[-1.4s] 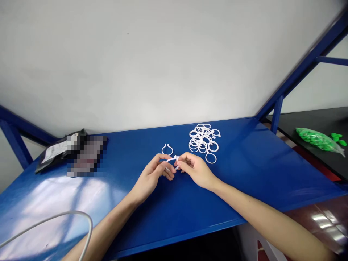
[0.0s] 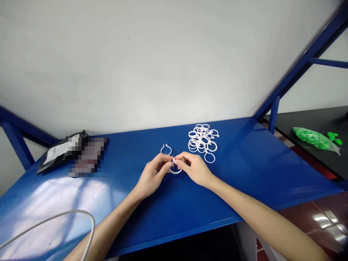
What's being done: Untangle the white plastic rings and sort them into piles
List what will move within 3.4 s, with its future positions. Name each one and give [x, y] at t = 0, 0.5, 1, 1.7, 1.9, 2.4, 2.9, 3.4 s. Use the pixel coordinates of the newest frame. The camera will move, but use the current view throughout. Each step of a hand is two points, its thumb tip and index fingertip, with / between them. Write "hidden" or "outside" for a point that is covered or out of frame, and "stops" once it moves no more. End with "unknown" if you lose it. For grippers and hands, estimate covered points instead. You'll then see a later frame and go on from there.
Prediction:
white plastic ring: [176, 167] [206, 137] hidden hidden hidden hidden hidden hidden
white plastic ring: [166, 151] [166, 155] [177, 163] [176, 168] [175, 168] [175, 172] [180, 172] [212, 136]
left hand: [170, 162]/[172, 161] [166, 159]/[167, 160] [172, 169]/[174, 160] [171, 168]/[174, 163] [171, 169]/[174, 165] [172, 171]/[174, 167] [173, 171]/[177, 162] [170, 168]/[171, 162]
right hand: [175, 161]/[174, 163] [200, 137]/[199, 133] [179, 158]/[176, 155] [176, 163]/[176, 162] [176, 165]/[175, 164] [174, 167]/[175, 167] [172, 169]/[173, 170] [206, 134]/[206, 135]

